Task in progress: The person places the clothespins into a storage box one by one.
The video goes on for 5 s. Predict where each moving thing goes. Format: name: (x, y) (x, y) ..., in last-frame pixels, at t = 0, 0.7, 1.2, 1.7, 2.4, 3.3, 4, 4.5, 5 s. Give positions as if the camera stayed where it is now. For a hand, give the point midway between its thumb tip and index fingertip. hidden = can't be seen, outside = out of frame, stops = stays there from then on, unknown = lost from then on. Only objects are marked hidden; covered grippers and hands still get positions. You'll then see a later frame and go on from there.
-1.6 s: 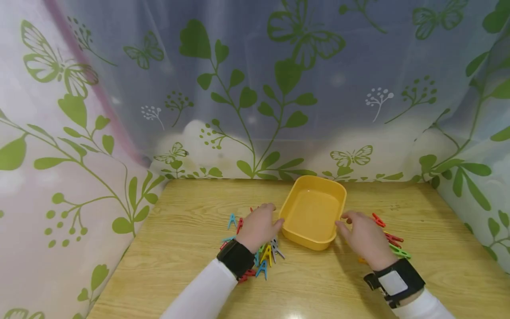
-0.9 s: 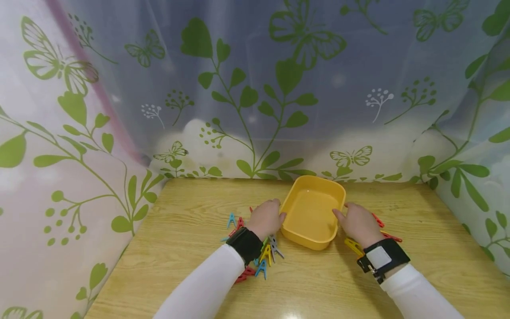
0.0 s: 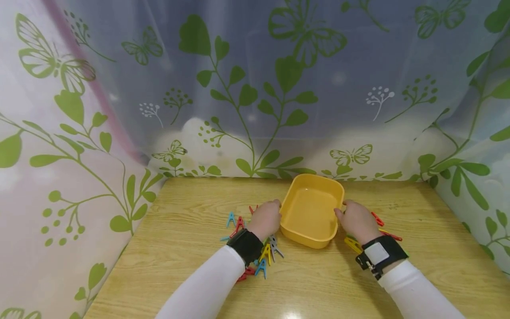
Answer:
yellow plastic storage box: (311, 211) (310, 214) (310, 219) (311, 224) (311, 229) (312, 235) (312, 239) stops
left hand: (280, 208) (280, 215) (280, 223) (281, 230) (280, 236) (281, 245) (281, 250) stops
right hand: (336, 205) (334, 205) (334, 208) (334, 212) (334, 216) (335, 222) stops

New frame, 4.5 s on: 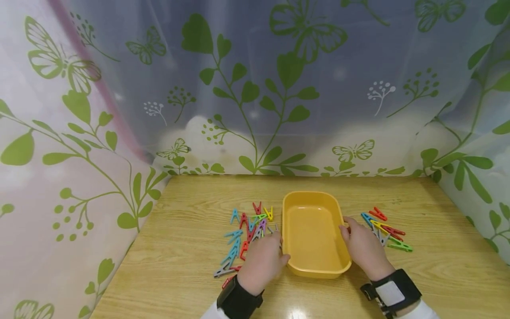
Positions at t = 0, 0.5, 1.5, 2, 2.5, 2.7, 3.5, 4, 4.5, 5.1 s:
yellow clothespin: (356, 239) (356, 239) (356, 239) (356, 239) (356, 239) (356, 239) (355, 238) (338, 223) (314, 250) (312, 260)
left hand: (285, 245) (285, 245) (283, 222) stops
right hand: (338, 220) (338, 220) (339, 221) (340, 220) (358, 220) (355, 232) (357, 238) (340, 228) (319, 250) (317, 256)

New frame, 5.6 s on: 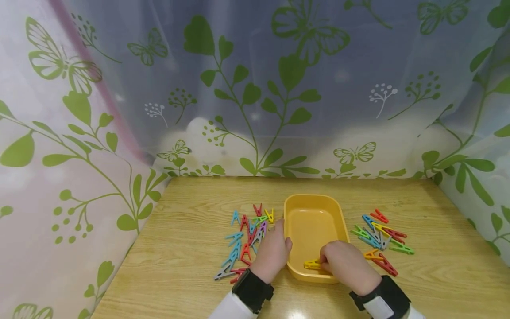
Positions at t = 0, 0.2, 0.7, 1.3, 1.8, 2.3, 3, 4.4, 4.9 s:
orange clothespin: (373, 255) (373, 255) (373, 255) (373, 255) (370, 255) (370, 253) (345, 229) (309, 262) (308, 259)
right hand: (318, 259) (317, 260) (332, 236) (370, 249) (373, 252) (372, 250) (346, 230) (312, 257) (312, 256)

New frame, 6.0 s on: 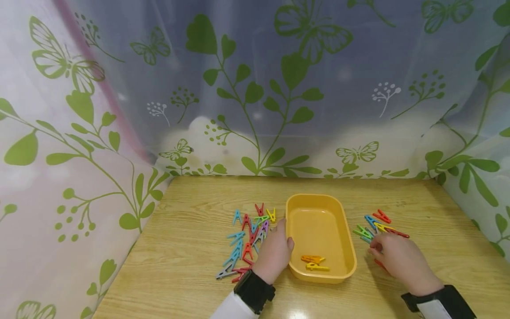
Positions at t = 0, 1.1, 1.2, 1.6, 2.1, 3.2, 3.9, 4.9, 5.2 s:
red clothespin: (382, 265) (379, 259) (379, 258) (361, 255) (337, 251) hidden (325, 267) (330, 270) (330, 270)
right hand: (365, 246) (367, 255) (368, 254) (358, 239) (324, 245) (315, 259) (315, 253) (384, 239) (388, 243)

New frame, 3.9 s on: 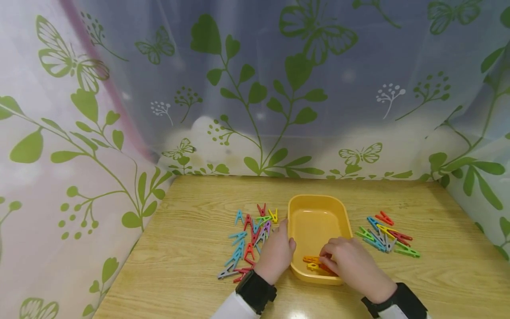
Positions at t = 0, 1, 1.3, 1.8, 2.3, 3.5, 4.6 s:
green clothespin: (408, 251) (408, 251) (398, 248) hidden hidden hidden hidden
right hand: (317, 255) (387, 241) (390, 245) (387, 249) (389, 246) (319, 250) (315, 261)

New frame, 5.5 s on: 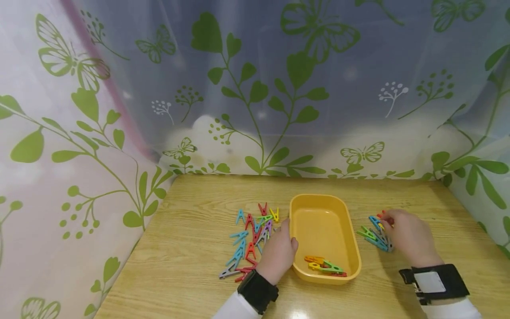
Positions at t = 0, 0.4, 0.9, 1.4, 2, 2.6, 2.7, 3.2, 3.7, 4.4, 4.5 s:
red clothespin: (400, 236) (400, 236) (402, 237) (406, 232) (372, 217) (326, 245) (323, 249) (319, 258) (316, 257) (302, 260) (302, 260)
right hand: (376, 220) (401, 227) (404, 232) (411, 230) (376, 216) (329, 238) (326, 242) (322, 252) (321, 251) (348, 224) (357, 222)

